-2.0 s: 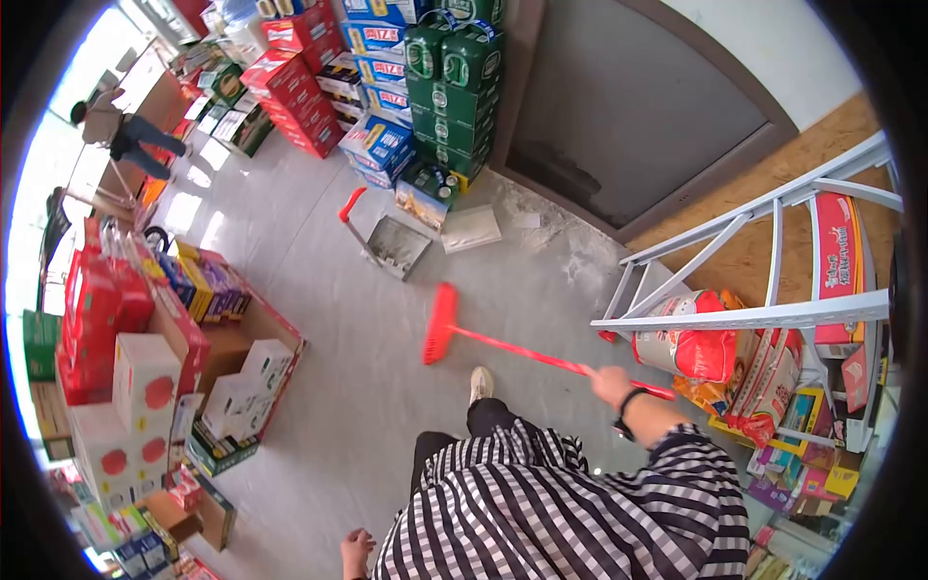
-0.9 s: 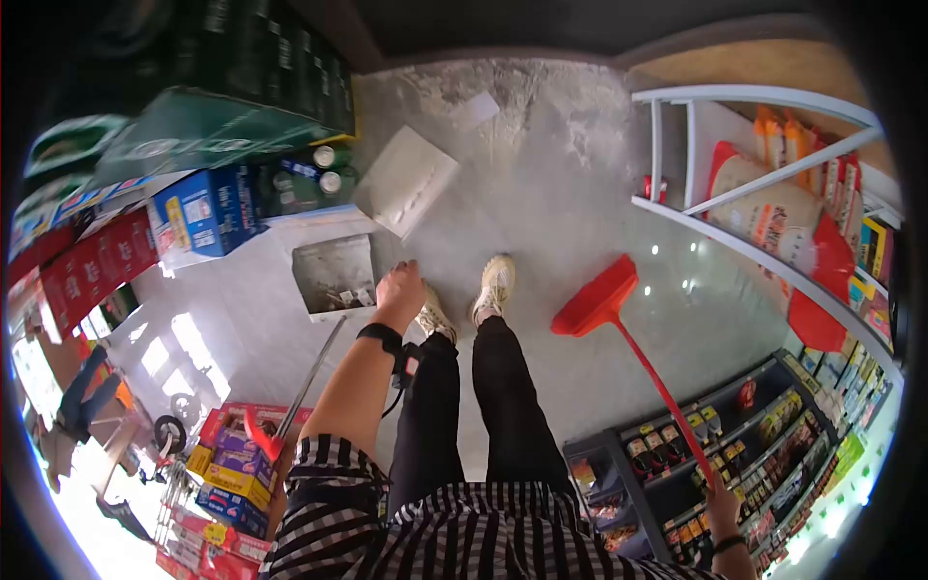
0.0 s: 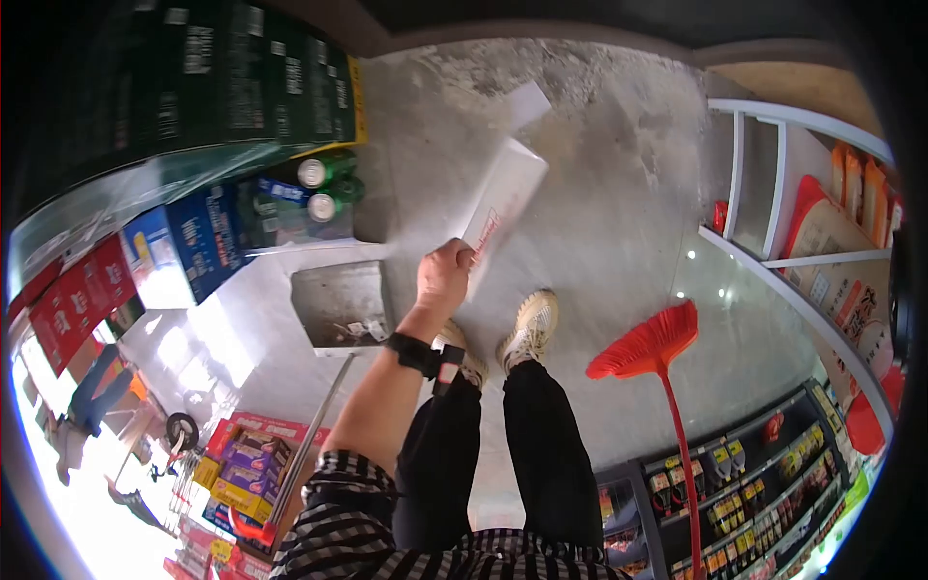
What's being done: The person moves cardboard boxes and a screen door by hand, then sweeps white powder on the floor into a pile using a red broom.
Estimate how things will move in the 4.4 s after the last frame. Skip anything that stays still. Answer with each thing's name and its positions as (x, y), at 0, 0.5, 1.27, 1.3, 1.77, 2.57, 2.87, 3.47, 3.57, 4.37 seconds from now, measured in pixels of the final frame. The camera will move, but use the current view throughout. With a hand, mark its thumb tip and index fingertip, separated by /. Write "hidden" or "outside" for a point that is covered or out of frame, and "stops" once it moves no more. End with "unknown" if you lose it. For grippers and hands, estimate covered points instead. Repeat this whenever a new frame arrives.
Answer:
red broom: (673, 406) (676, 422) (673, 429) (673, 430) (689, 482) (784, 471) (789, 466) (728, 509) (722, 510) (795, 470)
flat white cardboard box: (500, 203) (434, 260) (303, 214) (302, 214) (295, 210) stops
left hand: (467, 252)/(467, 253) (374, 346)/(380, 332) (264, 290)/(263, 285) (266, 294)/(263, 286) unknown
right hand: outside/(701, 568) outside/(700, 576) outside outside outside (724, 579)/(733, 563) outside/(719, 576) outside outside (740, 564)/(743, 555)

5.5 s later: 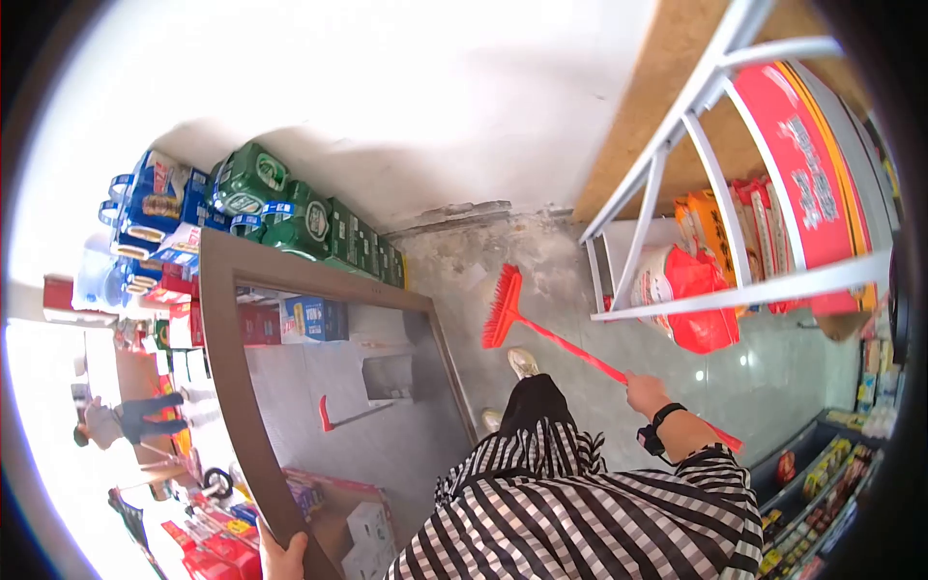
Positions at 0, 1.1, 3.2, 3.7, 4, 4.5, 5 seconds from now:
red broom: (566, 345) hidden hidden hidden hidden (371, 188) (406, 225)
brown-framed screen door: (348, 413) hidden hidden hidden hidden (297, 367) (284, 400)

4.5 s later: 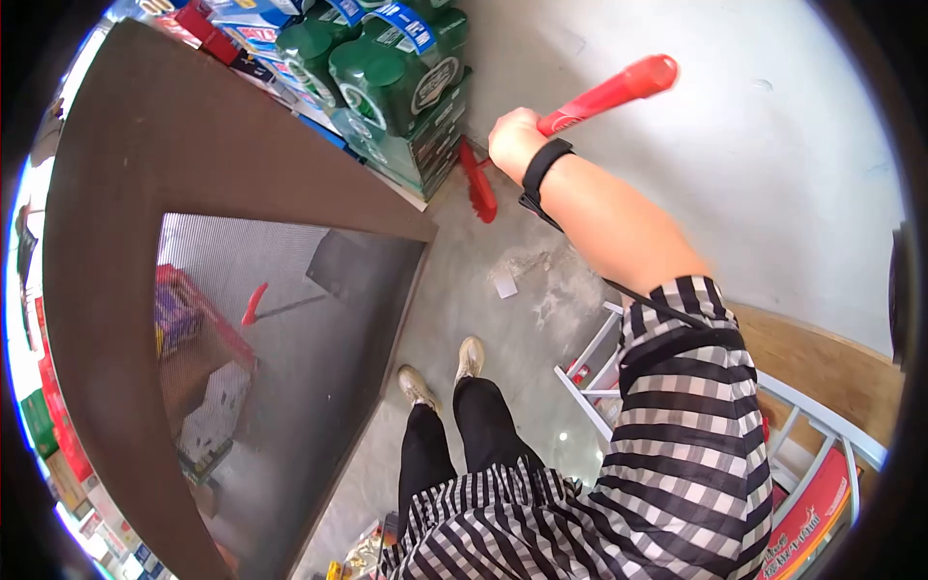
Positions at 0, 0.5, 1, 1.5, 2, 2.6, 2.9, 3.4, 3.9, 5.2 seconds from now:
red broom: (548, 125) (553, 223) (569, 180) (598, 199) (602, 146) (557, 51) (477, 68) (540, 151) (531, 77) (533, 103)
brown-framed screen door: (268, 355) (217, 374) (238, 351) (236, 362) (248, 361) (261, 370) (253, 353) stops
left hand: outside/(199, 564) (179, 548)/(154, 525) (186, 555)/(160, 533) (182, 558)/(158, 540) (189, 559)/(161, 539) outside/(190, 563) (215, 578)/(181, 554) (204, 568)/(168, 546) (199, 564)/(168, 537) (190, 554)/(162, 526)
right hand: (527, 165)/(520, 155) (579, 207)/(580, 202) (678, 81)/(680, 78) (685, 189)/(695, 180) (655, 70)/(661, 95) outside (442, 56)/(462, 69) (526, 99)/(550, 121) (557, 29)/(569, 53) (547, 66)/(558, 88)

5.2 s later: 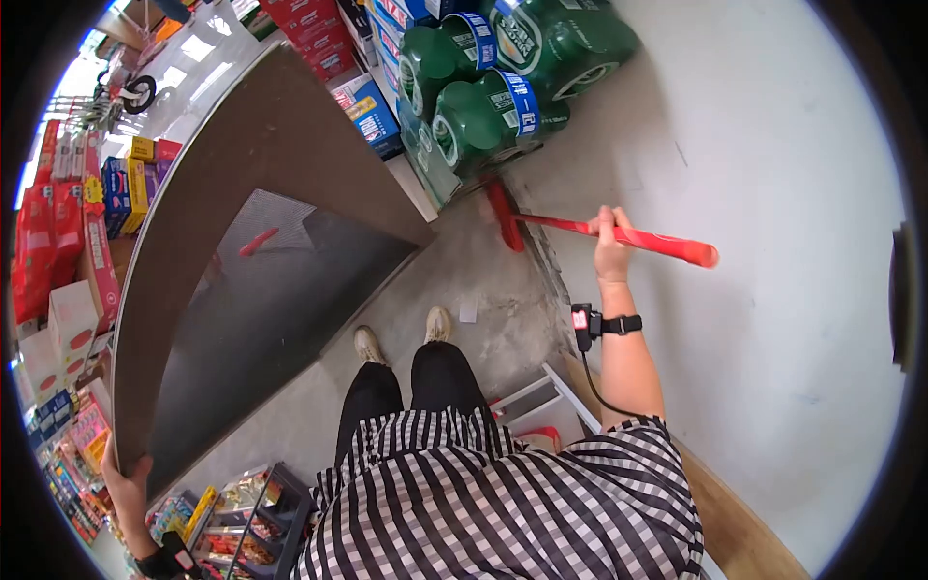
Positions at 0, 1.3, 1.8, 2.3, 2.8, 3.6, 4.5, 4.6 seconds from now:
red broom: (576, 226) (581, 281) (560, 203) (595, 240) (559, 214) (543, 205) (550, 224) (559, 238)
brown-framed screen door: (261, 297) (266, 293) (265, 300) (257, 292) (259, 287) (249, 288) (255, 282) (255, 275)
right hand: (602, 205)/(600, 225) (619, 226)/(619, 248) (575, 182)/(574, 202) (652, 208)/(646, 231) (578, 189)/(577, 210) (560, 184)/(561, 204) (570, 196)/(571, 217) (584, 206)/(584, 227)

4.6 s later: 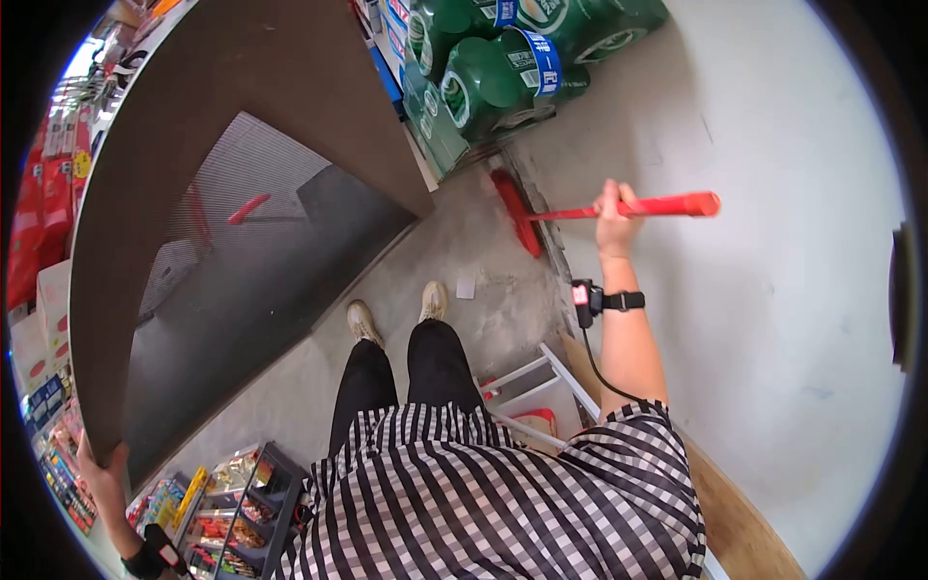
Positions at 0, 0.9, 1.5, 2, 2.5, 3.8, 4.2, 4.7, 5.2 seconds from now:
red broom: (577, 213) (578, 230) (503, 353) (505, 361) (537, 260) (536, 350) (524, 314) (536, 362) (519, 395)
brown-framed screen door: (239, 246) (240, 248) (243, 290) (237, 326) (250, 248) (262, 268) (267, 284) (269, 294) (278, 313)
left hand: (113, 446)/(95, 419) (111, 444)/(92, 417) (118, 446)/(104, 418) (115, 444)/(99, 412) (119, 434)/(106, 407) (118, 425)/(104, 399) (126, 436)/(115, 419) (130, 440)/(116, 417) (127, 435)/(114, 412)
right hand: (606, 180)/(605, 202) (601, 215)/(598, 235) (504, 404)/(499, 386) (534, 463)/(535, 439) (595, 331)/(598, 318) (565, 427)/(567, 416) (557, 384)/(560, 378) (538, 425)/(538, 421) (498, 470)/(501, 463)

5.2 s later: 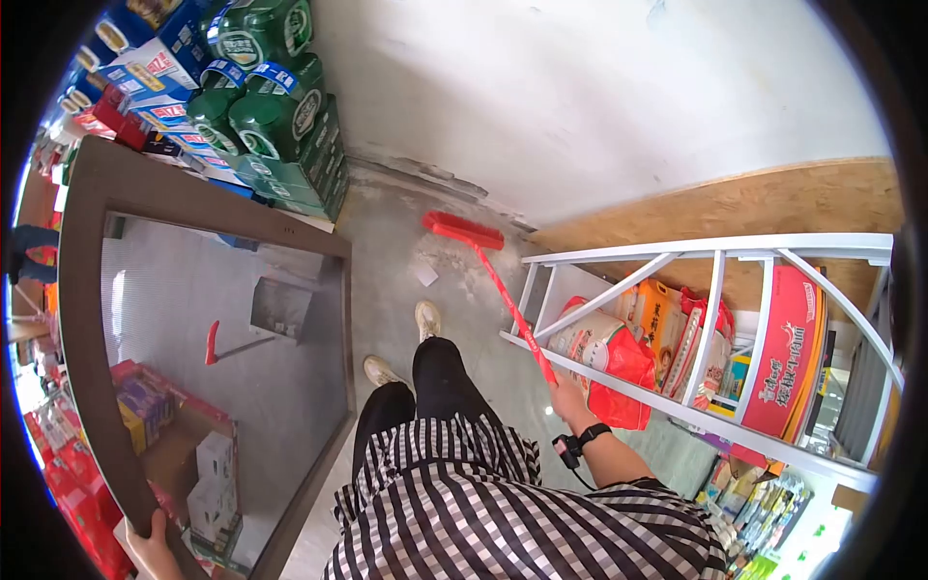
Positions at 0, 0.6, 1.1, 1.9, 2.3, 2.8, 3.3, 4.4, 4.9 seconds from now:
red broom: (508, 300) (519, 297) (522, 286) (525, 294) (484, 271) (521, 300) (467, 261) (509, 296) (447, 257)
brown-framed screen door: (218, 355) (230, 344) (232, 343) (222, 351) (223, 346) (220, 347) (223, 347) (224, 350) (235, 341)
left hand: (156, 514)/(141, 500) (174, 515)/(165, 499) (168, 510)/(166, 502) (157, 510)/(152, 494) (167, 513)/(154, 484) (158, 512)/(154, 493) (156, 508)/(156, 497) (159, 509)/(154, 493) (167, 508)/(175, 502)
right hand: (553, 378)/(553, 371) (556, 365)/(555, 356) (540, 341)/(540, 341) (517, 321)/(518, 326) (469, 299)/(471, 301) (509, 325)/(512, 325) (442, 286)/(447, 284) (524, 369)/(523, 337) (518, 322)/(512, 300)

